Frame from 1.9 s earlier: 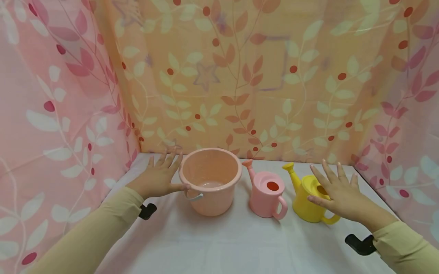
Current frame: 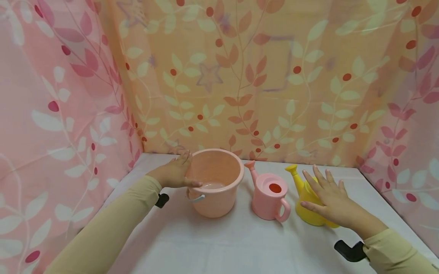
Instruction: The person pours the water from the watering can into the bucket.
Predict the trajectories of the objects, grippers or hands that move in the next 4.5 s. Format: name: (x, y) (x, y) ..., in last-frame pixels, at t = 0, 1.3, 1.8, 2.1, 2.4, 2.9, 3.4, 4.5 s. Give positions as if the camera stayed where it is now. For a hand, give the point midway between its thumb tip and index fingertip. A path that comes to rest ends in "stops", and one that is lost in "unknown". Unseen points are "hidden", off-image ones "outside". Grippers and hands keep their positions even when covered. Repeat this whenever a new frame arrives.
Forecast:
pink watering can: (268, 196) (268, 196) (268, 196) (268, 196) (268, 196) (268, 196) (269, 196) (276, 201)
right hand: (303, 187) (286, 201) (286, 202) (283, 205) (280, 210) (279, 209) (281, 207) (292, 205)

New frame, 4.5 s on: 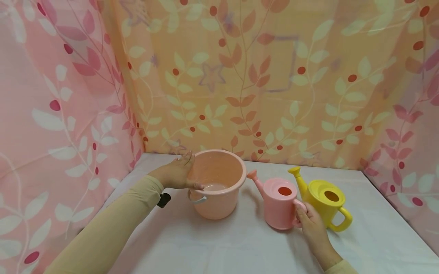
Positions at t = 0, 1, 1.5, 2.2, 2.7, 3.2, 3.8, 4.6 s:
pink watering can: (279, 203) (287, 196) (291, 190) (296, 178) (295, 169) (290, 165) (285, 164) (281, 159)
right hand: (295, 208) (306, 199) (312, 194) (319, 180) (319, 170) (316, 163) (308, 158) (305, 152)

